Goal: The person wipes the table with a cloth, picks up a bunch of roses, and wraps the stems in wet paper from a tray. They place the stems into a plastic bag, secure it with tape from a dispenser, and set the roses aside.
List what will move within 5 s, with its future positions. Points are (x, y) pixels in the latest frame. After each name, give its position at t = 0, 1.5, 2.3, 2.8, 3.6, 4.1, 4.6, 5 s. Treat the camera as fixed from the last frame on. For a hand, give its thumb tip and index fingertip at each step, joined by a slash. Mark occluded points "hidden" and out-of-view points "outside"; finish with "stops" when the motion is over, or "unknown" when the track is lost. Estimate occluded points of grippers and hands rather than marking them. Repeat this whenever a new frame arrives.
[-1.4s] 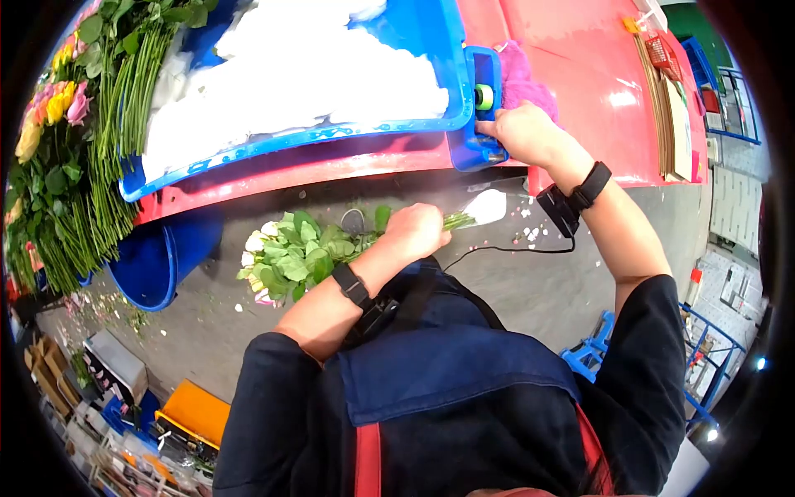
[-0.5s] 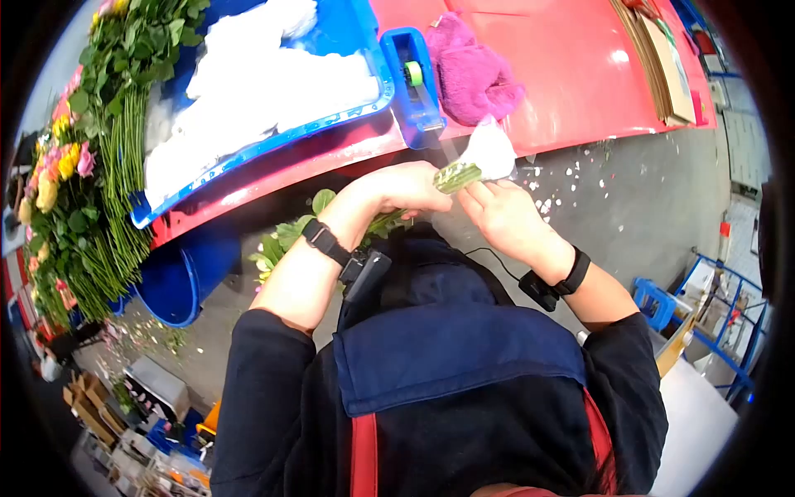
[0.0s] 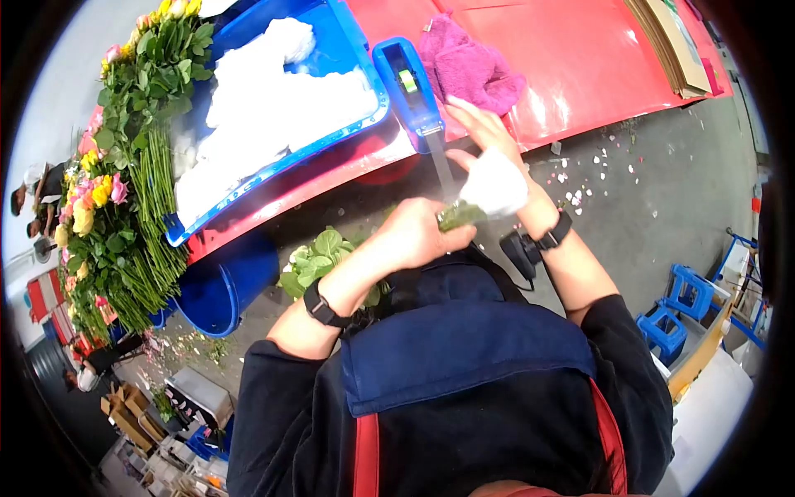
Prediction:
bunch of roses: (366, 255) (249, 327) outside (637, 31) (623, 20) stops
bunch of roses: hidden hidden hidden hidden (113, 132) (93, 290) (235, 281) (228, 240)
left hand: (468, 235)/(453, 226) (296, 257)/(284, 257) (570, 148)/(568, 129) (319, 139)/(315, 140) (116, 165)/(113, 172) (111, 277)/(118, 257) (280, 238)/(271, 227) (236, 183)/(235, 195)
right hand: (455, 148)/(451, 117) (301, 278)/(315, 288) (648, 85)/(651, 87) (646, 88)/(655, 98) (348, 78)/(336, 50) (182, 280)/(195, 254) (245, 177)/(254, 179) (247, 90)/(248, 96)

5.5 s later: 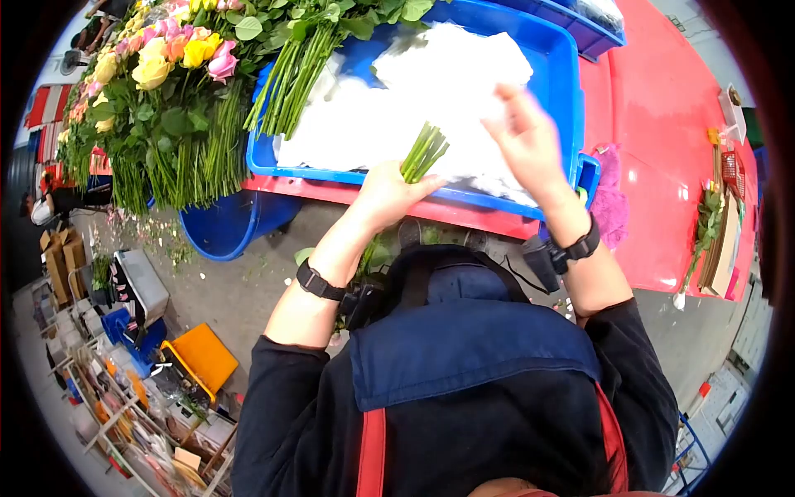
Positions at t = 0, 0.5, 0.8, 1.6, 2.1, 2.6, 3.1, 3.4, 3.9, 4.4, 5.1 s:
bunch of roses: (379, 230) (359, 250) (364, 251) (375, 247) (341, 205) (316, 206) (315, 228) (330, 248) (264, 281) (317, 259) (500, 325)
wet white paper sheet: (478, 130) (428, 152) (454, 132) (416, 151) (378, 124) (366, 127) (368, 140) (393, 169) (365, 172) (366, 129) (536, 214)
small clear plastic bag: hidden hidden hidden hidden hidden (462, 74) (444, 131) (406, 170) (359, 179) (368, 152) (525, 217)
left hand: (439, 180)/(423, 181) (416, 191)/(405, 190) (419, 182)/(410, 188) (390, 152)/(419, 180) (359, 134)/(369, 146) (345, 135)/(351, 142) (342, 152)/(351, 163) (365, 174)/(373, 184) (345, 181)/(337, 177) (337, 153)/(356, 154) (529, 278)/(522, 240)
right hand: (474, 124)/(489, 81) (465, 151)/(465, 153) (508, 111)/(494, 107) (403, 187)/(378, 155) (411, 100)/(399, 95) (454, 78)/(461, 73) (450, 131)/(454, 131) (393, 170)/(391, 164) (353, 207)/(346, 201) (326, 243)/(330, 229) (511, 278)/(505, 272)

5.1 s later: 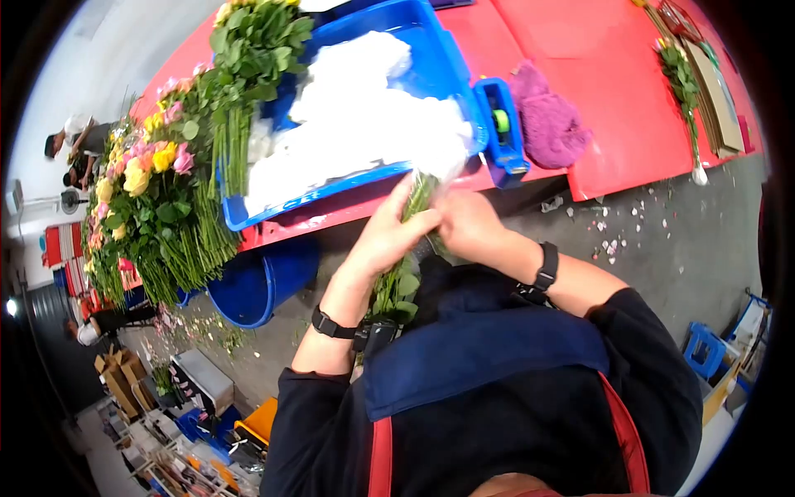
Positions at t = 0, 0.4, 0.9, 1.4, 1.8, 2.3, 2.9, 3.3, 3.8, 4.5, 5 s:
bunch of roses: (404, 255) (449, 266) (514, 266) (439, 252) (412, 285) (425, 262) (646, 57) (668, 91) (649, 79) stops
bunch of roses: hidden hidden hidden hidden hidden hidden hidden hidden (233, 89) (121, 189) (229, 307)
wet white paper sheet: (441, 152) (499, 191) (552, 196) (499, 153) (518, 211) (505, 163) (588, 164) (635, 167) (680, 173) stops
small clear plastic bag: (437, 162) (495, 195) (547, 198) (495, 158) (512, 213) (501, 168) (586, 166) (633, 167) (679, 172) stops
left hand: (437, 206)/(424, 177) (498, 229)/(482, 225) (563, 245)/(549, 246) (496, 204)/(478, 201) (493, 251)/(478, 248) (488, 213)/(473, 212) (655, 157)/(665, 139) (296, 140)/(291, 141) (246, 120)/(230, 127) (129, 184)/(138, 179) (280, 299)/(253, 266)
right hand: (436, 218)/(433, 216) (522, 164)/(526, 162) (560, 220)/(560, 193) (514, 234)/(511, 232) (496, 197)/(477, 198) (520, 217)/(515, 229) (678, 145)/(678, 139) (675, 150)/(682, 160) (622, 125)/(629, 105) (208, 228)/(191, 167) (303, 279)/(294, 265)

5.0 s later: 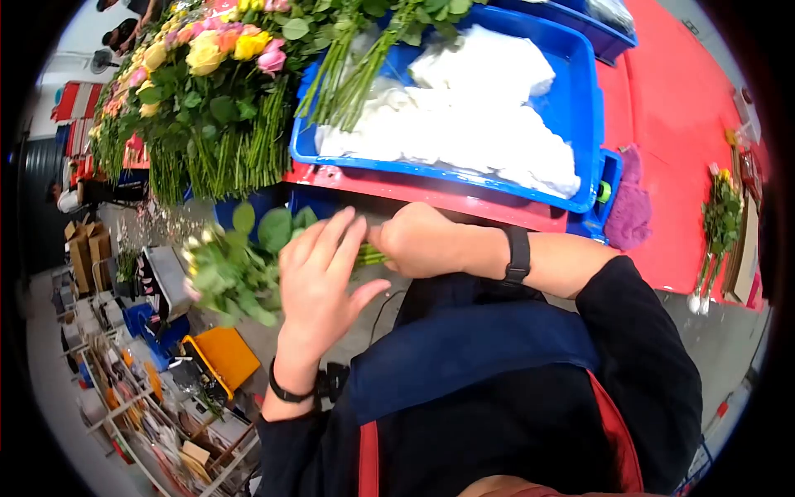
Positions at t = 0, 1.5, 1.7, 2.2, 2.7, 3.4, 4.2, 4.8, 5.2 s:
bunch of roses: (286, 261) (438, 240) (439, 237) (438, 227) (386, 214) (371, 229) (323, 248) (320, 257) (332, 259)
wet white paper sheet: hidden (471, 150) (458, 152) (456, 146) (410, 121) (412, 147) (397, 150) (303, 142) (331, 130)
small clear plastic bag: hidden hidden hidden hidden (488, 122) (439, 148) (425, 159) (316, 146) (335, 144)
left hand: (379, 285)/(368, 240) (486, 179)/(480, 182) (446, 159)/(464, 179) (429, 154)/(452, 167) (390, 132)/(408, 138) (394, 160)/(401, 169) (379, 171)/(383, 178) (304, 161)/(308, 162) (348, 200)/(344, 193)
right hand: (391, 262)/(388, 243) (471, 153)/(460, 149) (447, 160)/(432, 157) (432, 154)/(421, 155) (486, 132)/(493, 128) (445, 133)/(442, 135) (451, 130)/(447, 127) (344, 217)/(338, 207) (346, 234)/(350, 226)

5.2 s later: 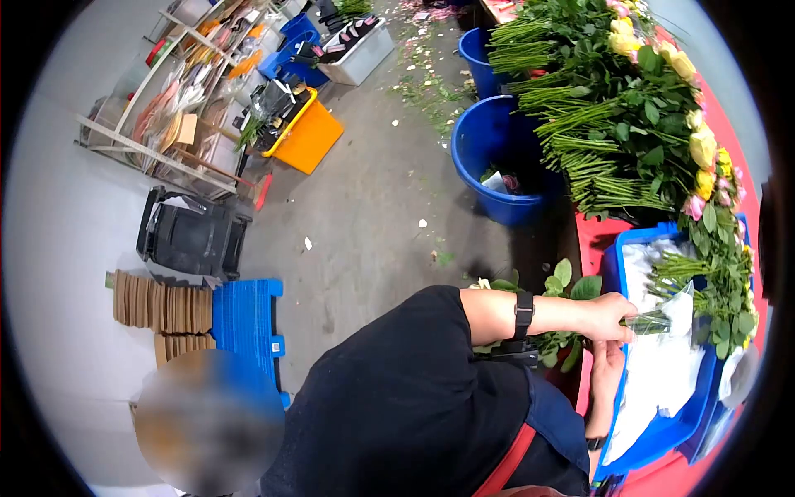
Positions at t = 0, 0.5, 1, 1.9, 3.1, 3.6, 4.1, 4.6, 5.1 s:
bunch of roses: (562, 321) (566, 419) (536, 451) (543, 469) outside outside outside outside outside
bunch of roses: hidden hidden hidden hidden hidden hidden (724, 353) (721, 308) (734, 293)
wet white paper sheet: (677, 319) (630, 444) outside outside outside hidden hidden hidden hidden
small clear plastic bag: (667, 322) (622, 440) (550, 494) outside outside hidden hidden hidden hidden
left hand: (627, 339)/(625, 327) (600, 453)/(620, 430) (537, 487)/(542, 475) outside/(558, 487) outside outside (683, 369)/(696, 354) (698, 312)/(695, 299) (682, 373)/(687, 335)
right hand: (596, 338)/(594, 332) (595, 440)/(592, 436) (574, 494)/(571, 493) outside/(542, 495) outside outside outside (622, 489)/(632, 488) (629, 367)/(634, 356)

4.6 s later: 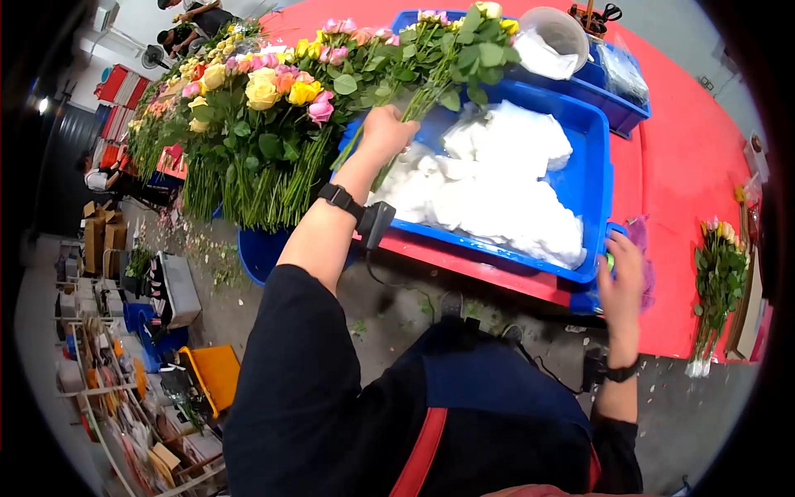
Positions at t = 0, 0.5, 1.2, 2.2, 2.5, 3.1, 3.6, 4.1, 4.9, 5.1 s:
bunch of roses: (429, 87) (294, 138) (393, 320) (443, 288) (431, 292) (440, 301) (451, 282) (422, 257) (391, 271) (391, 271)
wet white paper sheet: hidden hidden hidden (497, 230) (516, 211) (473, 231) (480, 212) (454, 182) (420, 195) (420, 197)
left hand: (419, 126)/(405, 128) (355, 233)/(349, 200) (432, 313)/(413, 315) (481, 239)/(474, 242) (479, 246)/(465, 254) (453, 227)/(476, 250) (462, 214)/(475, 227) (437, 187)/(444, 198) (403, 198)/(419, 205) (402, 198)/(417, 210)
right hand: (606, 259)/(612, 242) (368, 277)/(376, 258) (468, 287)/(474, 291) (492, 250)/(493, 243) (553, 198)/(547, 193) (473, 238)/(461, 215) (467, 214)/(462, 205) (470, 214)/(475, 194) (459, 215)/(465, 193) (452, 237)/(450, 232)

